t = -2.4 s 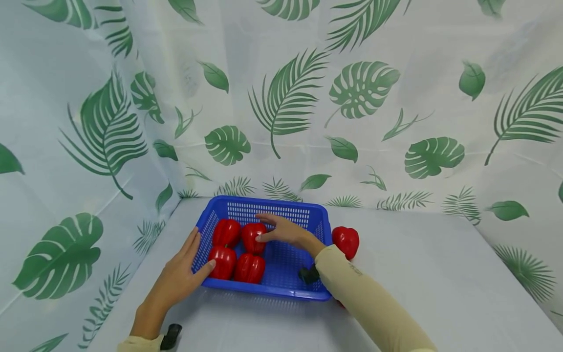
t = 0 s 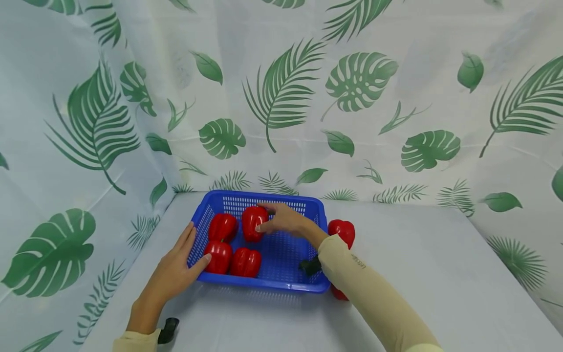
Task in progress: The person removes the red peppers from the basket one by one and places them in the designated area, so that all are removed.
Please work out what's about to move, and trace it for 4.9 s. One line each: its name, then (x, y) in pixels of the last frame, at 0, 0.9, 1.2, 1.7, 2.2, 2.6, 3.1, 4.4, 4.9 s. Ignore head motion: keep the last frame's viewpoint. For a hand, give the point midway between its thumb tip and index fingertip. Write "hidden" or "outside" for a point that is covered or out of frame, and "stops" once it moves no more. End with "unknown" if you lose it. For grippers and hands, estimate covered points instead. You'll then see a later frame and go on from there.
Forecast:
red bell pepper: (254, 223) (281, 210) (292, 209) (314, 207) (338, 209) (356, 216) (372, 226) (371, 243) (370, 244)
right hand: (267, 217) (293, 202) (305, 201) (327, 199) (351, 202) (367, 207) (385, 217) (382, 236) (382, 231)

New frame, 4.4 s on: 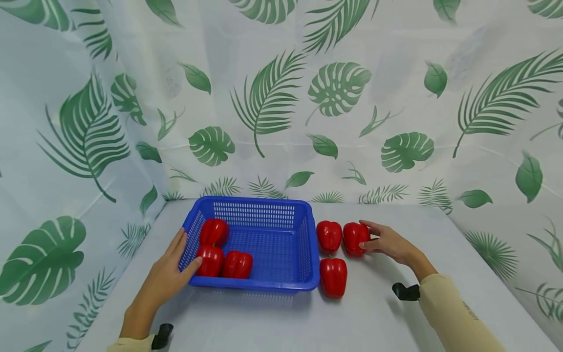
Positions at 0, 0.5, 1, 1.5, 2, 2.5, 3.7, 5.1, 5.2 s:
right hand: (368, 234) (368, 229) (367, 212) (356, 203) (340, 199) (325, 197) (283, 201) (247, 228) (246, 231)

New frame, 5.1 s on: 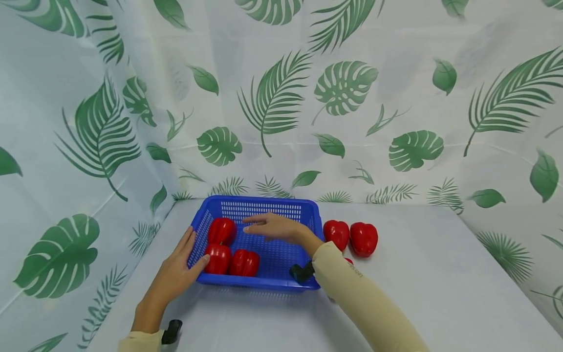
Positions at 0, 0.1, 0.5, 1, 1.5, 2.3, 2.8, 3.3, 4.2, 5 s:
right hand: (253, 228) (252, 231) (250, 242) (248, 251) (250, 256) (252, 257) stops

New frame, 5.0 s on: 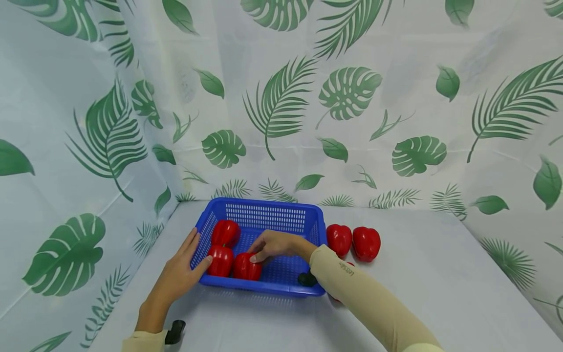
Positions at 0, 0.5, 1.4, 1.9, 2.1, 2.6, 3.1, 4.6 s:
red bell pepper: (247, 267) (253, 263) (261, 247) (272, 240) (277, 236) (294, 230) (317, 227) (368, 249)
right hand: (259, 258) (264, 252) (274, 235) (286, 227) (292, 223) (309, 219) (333, 214) (384, 236)

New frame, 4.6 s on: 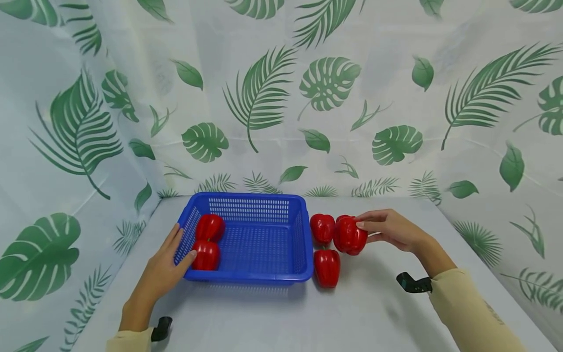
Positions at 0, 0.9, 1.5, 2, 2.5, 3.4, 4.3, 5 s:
red bell pepper: (350, 236) (358, 257) (357, 263) stops
right hand: (365, 223) (371, 244) (370, 250) (370, 253) (371, 253) (373, 217) (325, 191) (297, 187)

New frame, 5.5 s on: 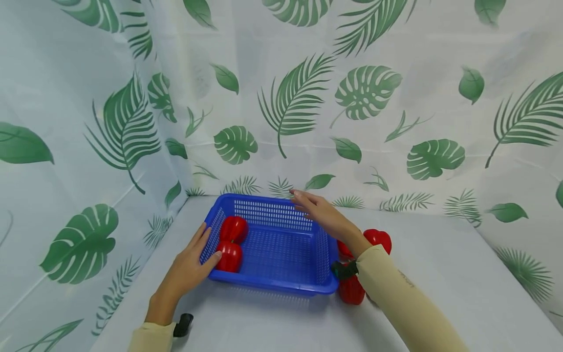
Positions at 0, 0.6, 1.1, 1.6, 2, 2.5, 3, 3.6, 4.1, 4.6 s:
red bell pepper: (233, 230) (233, 230) (233, 230) (233, 230) (232, 229) (232, 230) (234, 229) (245, 222) (252, 218) (262, 212)
right hand: (302, 194) (277, 197) (259, 203) (248, 211) (242, 219) (241, 223) (244, 221) (257, 212) (262, 208) (272, 202)

